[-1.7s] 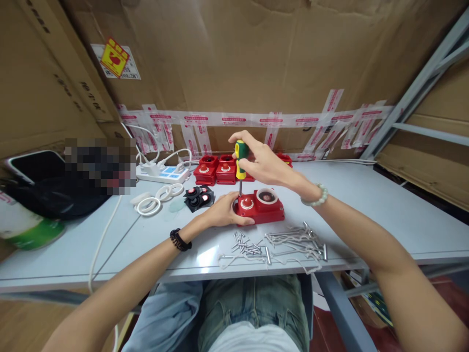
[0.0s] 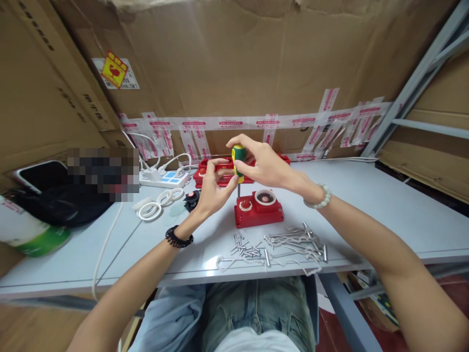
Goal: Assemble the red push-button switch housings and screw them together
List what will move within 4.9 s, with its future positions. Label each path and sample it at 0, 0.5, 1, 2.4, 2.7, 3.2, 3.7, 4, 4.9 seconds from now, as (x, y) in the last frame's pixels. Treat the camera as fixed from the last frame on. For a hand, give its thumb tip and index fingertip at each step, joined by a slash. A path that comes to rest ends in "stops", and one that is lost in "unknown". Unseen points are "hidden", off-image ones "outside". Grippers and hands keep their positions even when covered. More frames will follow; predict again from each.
green and yellow screwdriver: (239, 167) (237, 167) (239, 166) (240, 169) (237, 170) (252, 199) (253, 198) (258, 183) (252, 175)
left hand: (241, 176)/(228, 165) (242, 179)/(230, 164) (243, 181)/(232, 168) (249, 229)/(250, 189) (254, 220)/(245, 193) (248, 225)/(249, 200) (247, 226)/(247, 206) (247, 228)/(251, 198) (248, 227)/(249, 201)
right hand: (234, 163)/(230, 152) (233, 166)/(230, 153) (232, 166)/(234, 152) (232, 165)/(237, 158) (228, 161)/(235, 154) (240, 189)/(249, 182) (242, 193)/(250, 186) (249, 173)/(258, 168) (243, 168)/(251, 163)

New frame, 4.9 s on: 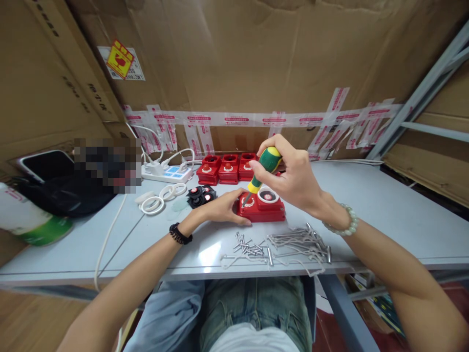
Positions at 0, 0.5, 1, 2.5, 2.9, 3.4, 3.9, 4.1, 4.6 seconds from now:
green and yellow screwdriver: (261, 173) (260, 175) (259, 177) (256, 183) (258, 179) (251, 177) (243, 173) (245, 174) (247, 174)
left hand: (252, 226)/(253, 199) (252, 225)/(254, 201) (253, 225)/(250, 204) (254, 223)/(253, 204) (254, 223)/(247, 206) (253, 224)/(253, 203) (248, 184)/(243, 179) (252, 185)/(244, 177) (253, 187)/(242, 180)
right hand: (252, 165)/(261, 160) (252, 166)/(260, 161) (250, 169)/(258, 164) (247, 177)/(254, 171) (249, 171)/(255, 166) (236, 167)/(249, 165) (238, 169)/(232, 157) (237, 169)/(236, 159) (235, 168)/(241, 160)

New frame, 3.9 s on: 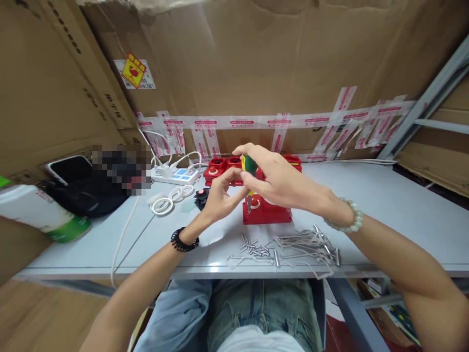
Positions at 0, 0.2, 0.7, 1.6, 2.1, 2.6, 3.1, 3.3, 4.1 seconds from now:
green and yellow screwdriver: (248, 174) (251, 175) (253, 175) (253, 174) (250, 176) (249, 178) (256, 181) (257, 182) (254, 178)
left hand: (254, 185)/(249, 181) (258, 186)/(250, 178) (258, 188)/(248, 181) (256, 192)/(246, 180) (254, 192)/(247, 176) (259, 200)/(251, 181) (261, 219)/(261, 201) (261, 219)/(262, 198) (260, 218)/(263, 196)
right hand: (244, 171)/(237, 159) (242, 171)/(242, 160) (241, 169)/(247, 162) (242, 176)/(239, 163) (247, 177)/(236, 159) (251, 178)/(237, 164) (252, 181)/(239, 169) (249, 180)/(249, 169) (241, 176)/(250, 165)

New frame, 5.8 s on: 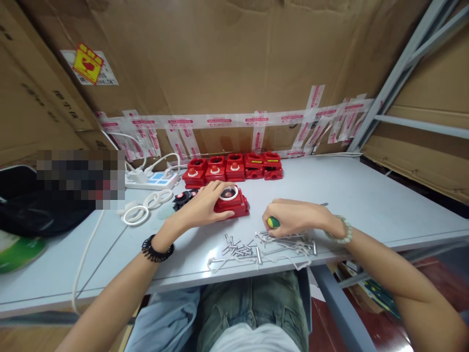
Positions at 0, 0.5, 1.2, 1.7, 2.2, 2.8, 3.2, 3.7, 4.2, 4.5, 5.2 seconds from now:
green and yellow screwdriver: (273, 222) (308, 182) (299, 161) (284, 174) (276, 173) (275, 174) (274, 174) (278, 170) (292, 194) (287, 200) (297, 166)
small metal hammer with chain: hidden (289, 187) (268, 162) (258, 176) (253, 188) (254, 189) (254, 190) (262, 176) (262, 198) (265, 200) (275, 207)
left hand: (234, 212)/(236, 189) (242, 204)/(246, 184) (254, 193)/(262, 205) (247, 186)/(249, 192) (255, 192)/(251, 193) (252, 199)/(254, 198) (253, 199)/(254, 194) (249, 199)/(242, 206) (248, 224)/(250, 222) (253, 234)/(255, 235) (244, 199)/(241, 199)
right hand: (276, 230)/(278, 234) (289, 187)/(291, 193) (277, 148)/(278, 154) (260, 169)/(262, 171) (254, 176)/(258, 179) (257, 174)/(259, 178) (257, 175)/(258, 180) (267, 167)/(268, 172) (267, 198)/(265, 197) (266, 206)/(264, 204) (297, 134)/(298, 148)

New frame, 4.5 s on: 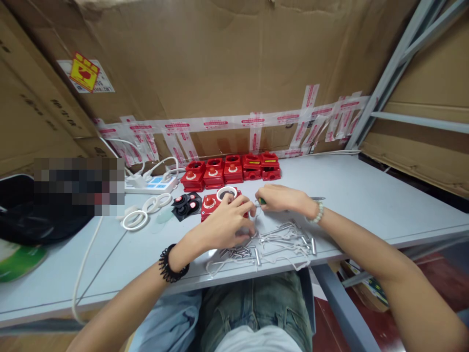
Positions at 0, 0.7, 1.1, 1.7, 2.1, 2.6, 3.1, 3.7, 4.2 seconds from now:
green and yellow screwdriver: (284, 200) (292, 166) (280, 167) (279, 168) (281, 170) (282, 164) (281, 163) (286, 158) (280, 163)
red switch housing with white ring: (223, 204) (223, 204) (223, 204) (223, 204) (223, 204) (223, 204) (223, 204) (219, 199) (214, 191)
small metal hammer with chain: (263, 201) (272, 207) stops
left hand: (251, 236)/(253, 236) (241, 201)/(237, 200) (240, 195)/(232, 193) (238, 194)/(230, 192) (237, 187)/(232, 189) (239, 182)/(235, 188) (237, 180)/(234, 186) (232, 204)/(227, 179) (228, 196)/(218, 169)
right hand: (264, 206)/(262, 205) (290, 134)/(291, 149) (291, 134)/(292, 151) (293, 135)/(293, 153) (299, 144)/(298, 157) (297, 138)/(297, 150) (284, 143)/(296, 149) (288, 141)/(296, 144) (283, 145)/(291, 149)

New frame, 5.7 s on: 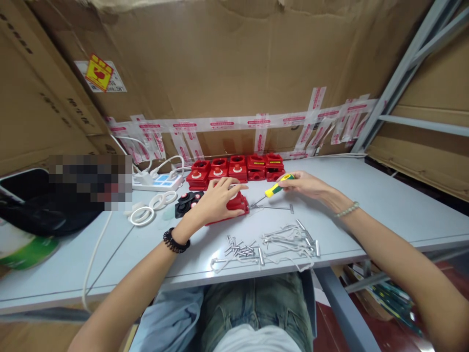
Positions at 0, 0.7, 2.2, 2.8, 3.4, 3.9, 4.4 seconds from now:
green and yellow screwdriver: (277, 188) (276, 189) (277, 191) (277, 194) (276, 192) (276, 187) (325, 164)
left hand: (244, 210)/(246, 191) (246, 210)/(248, 210) stops
right hand: (277, 183)/(277, 183) (276, 179)/(282, 185) (276, 183)/(289, 188) (279, 181)/(290, 189) (279, 186)/(289, 187) (275, 176)/(287, 182) (312, 147)/(319, 158)

